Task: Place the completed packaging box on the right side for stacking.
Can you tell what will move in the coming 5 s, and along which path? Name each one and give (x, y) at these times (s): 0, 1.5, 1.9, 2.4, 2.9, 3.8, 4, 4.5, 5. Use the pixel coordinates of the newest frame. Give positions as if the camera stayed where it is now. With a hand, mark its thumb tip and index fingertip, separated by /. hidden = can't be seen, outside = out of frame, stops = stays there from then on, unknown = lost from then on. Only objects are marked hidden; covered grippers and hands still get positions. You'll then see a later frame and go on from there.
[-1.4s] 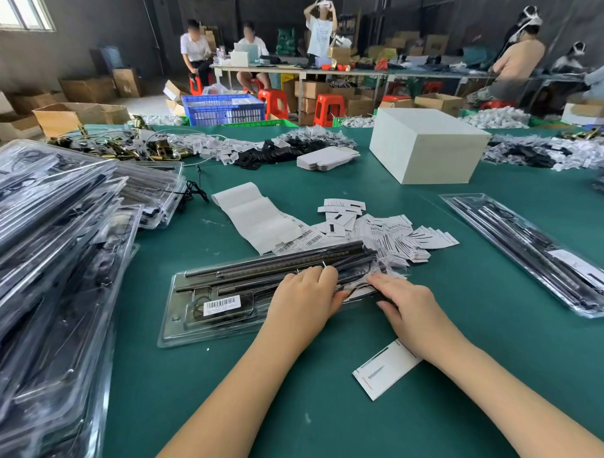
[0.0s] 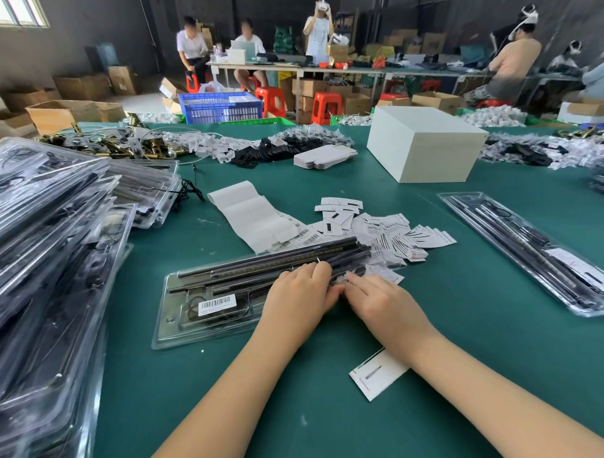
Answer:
left hand: (337, 286)/(321, 279) (335, 295)/(322, 284) (330, 291)/(324, 283) (342, 310)/(340, 278) (340, 296)/(343, 271) stops
right hand: (358, 301)/(350, 294) (366, 303)/(341, 297) (374, 304)/(342, 287) (379, 305)/(355, 280) (378, 288)/(378, 279) (386, 279)/(384, 275) (384, 279)/(391, 270) (387, 286)/(395, 288) (375, 279)/(371, 275)

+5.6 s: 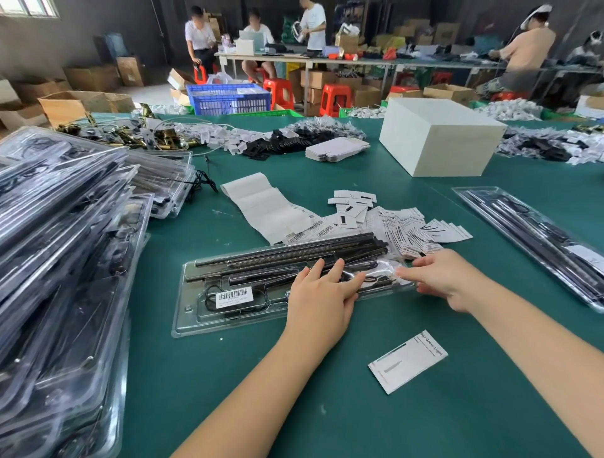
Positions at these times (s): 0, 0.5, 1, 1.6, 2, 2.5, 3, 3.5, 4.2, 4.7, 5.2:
clear blister pack with black lamp parts and white card: (283, 281) (284, 282) (284, 282) (283, 281) (285, 277) (284, 275) (349, 197) (354, 225) (336, 253) (358, 238) (369, 229)
left hand: (351, 287)/(360, 271) (352, 287)/(359, 270) (352, 286)/(360, 267) (352, 286)/(360, 268) (351, 290)/(359, 271) (351, 288)/(358, 268) (352, 249)/(348, 213) (257, 213)/(288, 230) (279, 300)/(283, 280) (290, 301)/(280, 265) (288, 294)/(289, 266)
right hand: (392, 273)/(409, 268) (399, 277)/(404, 271) (402, 275)/(407, 273) (408, 271)/(406, 270) (397, 261)/(399, 263) (394, 254)/(398, 260) (461, 141)/(474, 148) (314, 233)/(305, 244) (338, 274)/(343, 282) (353, 258)/(363, 259) (384, 239)/(380, 248)

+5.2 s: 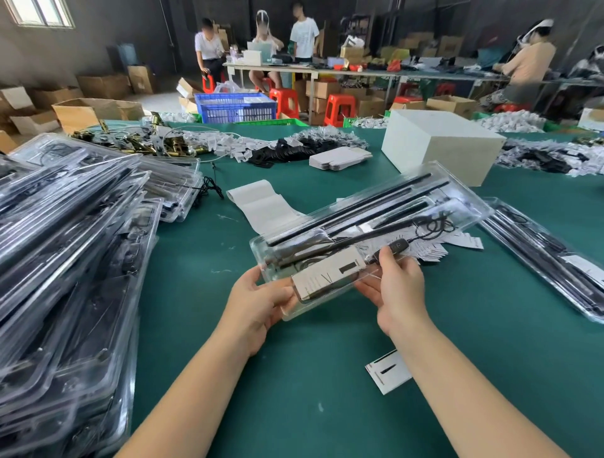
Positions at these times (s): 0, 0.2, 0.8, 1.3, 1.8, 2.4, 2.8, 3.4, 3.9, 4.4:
clear blister pack with black lamp parts and white card: (368, 236) (371, 242) (357, 248) (348, 249) (350, 255) (368, 239) (380, 241) (374, 246) (380, 252) (379, 254)
left hand: (289, 297)/(291, 270) (286, 284)/(290, 275) (251, 274)/(242, 249) (238, 260)/(230, 249) (240, 262)/(230, 253) (264, 269)/(259, 258) (281, 275)/(278, 259) (281, 276)/(276, 262) (291, 279)/(285, 272) (293, 276)/(281, 270)
right hand: (382, 246)/(379, 254) (380, 254)/(377, 262) (473, 250)/(464, 253) (451, 256)/(444, 258) (455, 263)/(450, 264) (353, 258)/(356, 256) (377, 252)/(377, 255) (372, 256)/(374, 255) (381, 258)/(385, 264) (378, 264)/(381, 265)

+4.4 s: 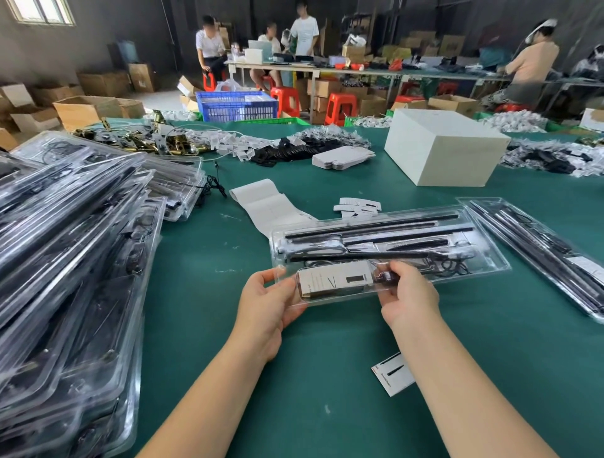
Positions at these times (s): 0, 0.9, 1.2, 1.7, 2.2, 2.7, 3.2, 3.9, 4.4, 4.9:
clear blister pack with black lamp parts and white card: (385, 254) (381, 251) (379, 252) (376, 249) (371, 241) (361, 237) (333, 237) (363, 281) (359, 280) (352, 276)
left hand: (298, 276)/(287, 269) (289, 277)/(282, 266) (288, 276)/(281, 266) (286, 276)/(279, 265) (285, 276)/(276, 267) (268, 253)/(275, 253) (236, 251)/(247, 247) (218, 246)/(249, 246) (246, 252)/(256, 250) (249, 260)/(260, 258)
right hand: (384, 263)/(386, 265) (384, 263)/(389, 260) (383, 260)/(387, 262) (380, 260)/(389, 259) (377, 252)/(392, 252) (363, 248)/(373, 251) (409, 232)/(410, 245) (450, 290)/(438, 278) (443, 290)/(438, 284) (297, 297)/(290, 268)

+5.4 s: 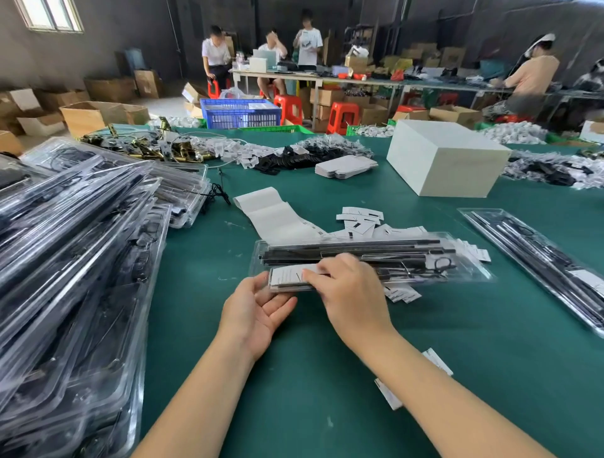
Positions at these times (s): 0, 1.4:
clear blister pack with black lamp parts and white card: (368, 262) (545, 253)
left hand: (268, 280)/(277, 271) (298, 288)/(307, 278)
right hand: (324, 286)/(312, 272) (560, 281)/(569, 264)

